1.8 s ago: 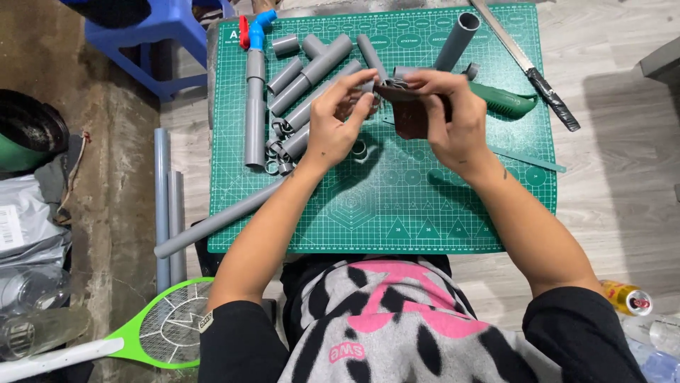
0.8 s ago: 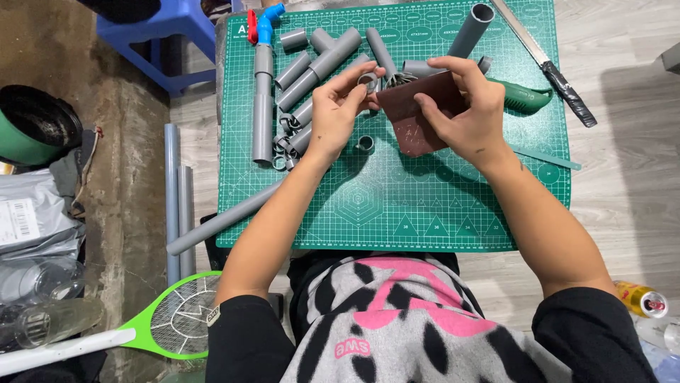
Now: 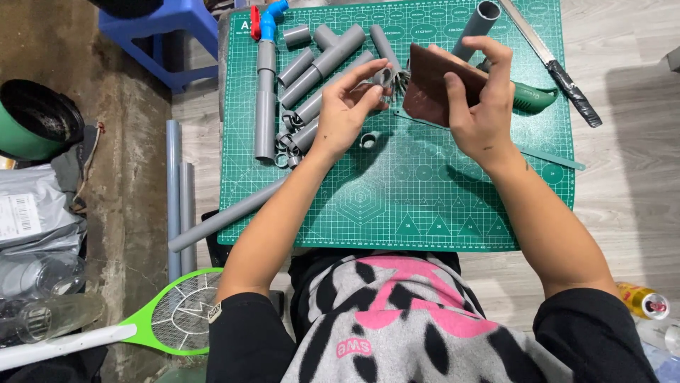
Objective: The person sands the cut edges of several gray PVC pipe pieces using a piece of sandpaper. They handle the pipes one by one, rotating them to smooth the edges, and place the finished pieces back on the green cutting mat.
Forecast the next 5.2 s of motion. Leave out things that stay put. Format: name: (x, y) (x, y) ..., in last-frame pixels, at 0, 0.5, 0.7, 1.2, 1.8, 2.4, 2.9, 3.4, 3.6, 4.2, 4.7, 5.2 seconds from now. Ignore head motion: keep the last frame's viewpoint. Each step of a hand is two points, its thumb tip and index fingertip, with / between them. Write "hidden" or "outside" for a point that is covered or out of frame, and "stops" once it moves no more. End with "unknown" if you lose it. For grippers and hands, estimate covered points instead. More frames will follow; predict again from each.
folded brown sandpaper: (433, 85) (407, 87) (397, 94) (402, 115) (395, 110) (394, 105) (409, 104) (416, 107) (413, 109) (409, 119) (412, 131) (400, 145)
small gray PVC ring: (384, 77) (390, 88) (391, 95) (391, 96) (380, 86) (370, 68) (376, 70) (386, 81) (386, 82) (389, 94) (388, 111) (381, 107)
left hand: (380, 93)/(386, 62) (390, 107)/(384, 79) (392, 112)/(386, 89) (394, 111)/(390, 91) (384, 101)/(376, 81) (373, 88)/(367, 60) (374, 88)/(372, 58) (383, 96)/(389, 69) (380, 96)/(391, 68) (381, 95)/(402, 85) (383, 99)/(401, 104) (375, 86)/(397, 104)
right hand: (450, 76)/(466, 47) (417, 96)/(412, 63) (404, 107)/(394, 74) (403, 114)/(392, 82) (402, 124)/(388, 86) (406, 120)/(392, 87) (419, 116)/(405, 90) (431, 99)/(421, 78) (429, 102)/(417, 82) (426, 114)/(412, 95) (430, 112)/(412, 104) (412, 135)/(395, 128)

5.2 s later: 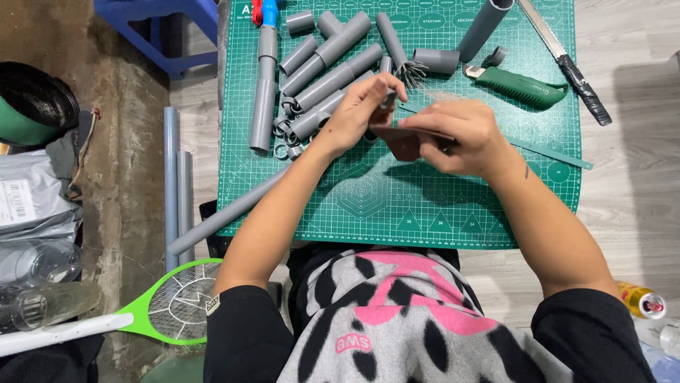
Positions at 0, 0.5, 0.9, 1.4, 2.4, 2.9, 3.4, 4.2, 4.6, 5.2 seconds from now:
folded brown sandpaper: (407, 140) (441, 73) (432, 77) (407, 92) (409, 93) (403, 101) (403, 103) (402, 101) (403, 84) (407, 80)
small gray PVC ring: (388, 100) (393, 84) (398, 81) (392, 72) (397, 81) (390, 79) (393, 84) (391, 76) (417, 112) (422, 109)
left hand: (383, 77)/(404, 97) (390, 96)/(400, 64) (395, 99)/(390, 73) (390, 90)/(389, 63) (398, 102)/(396, 71) (392, 96)/(390, 74) (396, 102)/(393, 80) (396, 95)/(394, 71) (414, 122)/(414, 103) (418, 121)/(415, 103)
right hand: (420, 130)/(403, 123) (467, 78)/(465, 44) (449, 84)/(445, 41) (416, 108)/(412, 61) (403, 111)/(402, 57) (403, 115)/(394, 62) (401, 114)/(395, 60) (402, 110)/(395, 54) (421, 123)/(399, 54) (422, 119)/(405, 52)

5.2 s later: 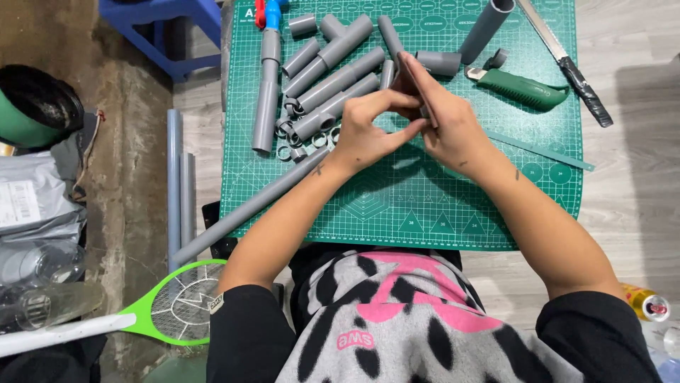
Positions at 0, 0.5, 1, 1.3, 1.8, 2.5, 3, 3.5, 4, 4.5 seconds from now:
folded brown sandpaper: (409, 83) (413, 115) (419, 121) (407, 110) (402, 116) (411, 109) (390, 104) (410, 97) (216, 207) (263, 181)
small gray PVC ring: (424, 112) (395, 100) (402, 110) (394, 102) (399, 107) (402, 109) (405, 110) (421, 114) (587, 193) (581, 199)
left hand: (420, 123)/(417, 105) (406, 115)/(390, 53) (413, 121)/(410, 104) (406, 108)/(390, 101) (411, 119)/(404, 99) (410, 113)/(415, 98) (401, 114)/(397, 110) (403, 98)/(421, 81) (198, 250)/(211, 225) (266, 226)/(255, 191)
right hand: (424, 122)/(407, 55) (418, 132)/(408, 76) (431, 109)/(428, 70) (417, 116)/(416, 99) (406, 116)/(403, 104) (407, 118)/(404, 105) (399, 118)/(397, 102) (422, 122)/(425, 104) (579, 202)/(599, 190) (577, 204)/(595, 195)

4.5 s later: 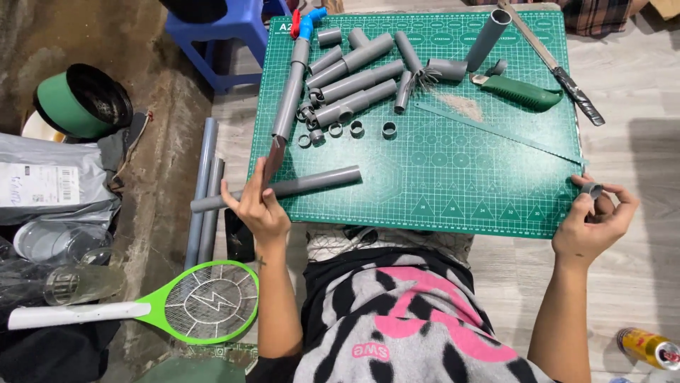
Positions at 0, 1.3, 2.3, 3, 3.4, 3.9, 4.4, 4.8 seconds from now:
folded brown sandpaper: (273, 162) (274, 178) (288, 185) (390, 161) stops
small gray PVC ring: (592, 191) (585, 205) (581, 262) (524, 264) (516, 253) (512, 250) (557, 230) (620, 203)
small table topped with green cutting mat: (415, 119) (410, 114) (429, 94) stops
left hand: (267, 187)/(262, 157) (263, 212)/(266, 182) (284, 205)/(279, 194) (308, 245)/(306, 229) (323, 247)/(317, 226) (317, 243)/(319, 224) (294, 240)/(289, 228) (260, 185)/(240, 168)
right hand: (588, 197)/(606, 186) (581, 210)/(598, 201) (581, 256)/(586, 254) (514, 260)/(529, 256) (505, 252)/(521, 248) (502, 250)/(518, 247) (601, 228)/(595, 219) (623, 207)/(625, 195)

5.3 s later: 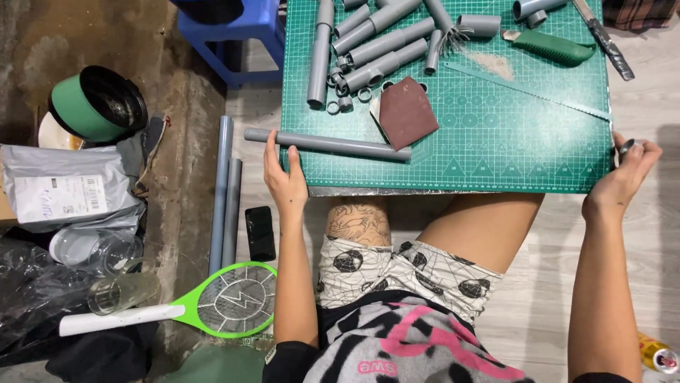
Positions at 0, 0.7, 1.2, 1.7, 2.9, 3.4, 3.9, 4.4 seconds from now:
small gray PVC ring: (627, 148) (611, 135) (606, 131) (610, 132) (606, 128) (605, 138) (591, 131) hidden
small table topped with green cutting mat: (444, 77) (437, 79) (432, 82) (437, 86) (432, 85) (432, 85) (429, 81) (434, 87)
left hand: (293, 149)/(276, 130) (292, 160)/(275, 140) (290, 162)/(275, 142) (287, 143)/(273, 123) (286, 130)/(264, 108) (289, 127)/(264, 104) (275, 119)/(251, 105) (265, 105)/(259, 95)
right hand: (639, 151)/(630, 142) (619, 137)/(614, 137) (611, 131)/(604, 130) (614, 136)/(612, 130) (609, 134)/(609, 128) (610, 141)/(609, 137) (593, 137)/(593, 129) (578, 137)/(574, 134)

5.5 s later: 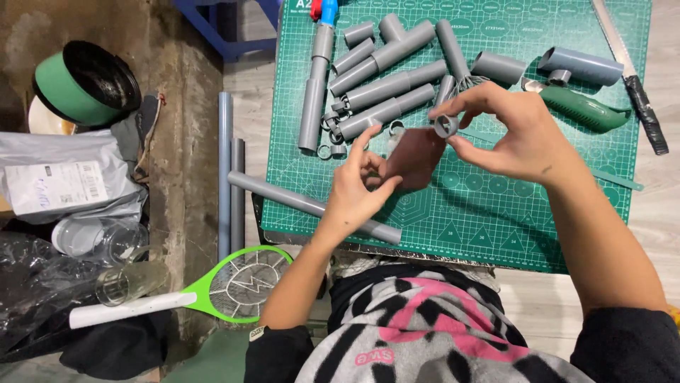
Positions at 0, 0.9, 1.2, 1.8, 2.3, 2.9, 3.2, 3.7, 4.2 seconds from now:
folded brown sandpaper: (414, 159) (453, 89) (446, 100) (447, 102) (441, 107) (445, 105) (450, 103) (447, 106) (443, 112)
small gray PVC ring: (446, 126) (466, 98) (465, 94) (440, 119) (461, 98) (462, 100) (448, 112) (451, 109) (467, 91)
left hand: (393, 181)/(377, 127) (453, 121)/(455, 119) (438, 125)/(435, 138) (432, 144)/(447, 120) (432, 141)/(438, 80) (446, 139)/(457, 78) (437, 141)/(453, 79) (430, 142)/(453, 84) (423, 142)/(450, 86)
right hand: (459, 143)/(453, 113) (467, 102)/(469, 95) (467, 101)/(464, 101) (448, 126)/(445, 118) (466, 108)/(467, 98) (464, 106)/(463, 102) (455, 118)/(447, 119) (448, 118)/(449, 112) (463, 102)/(466, 90)

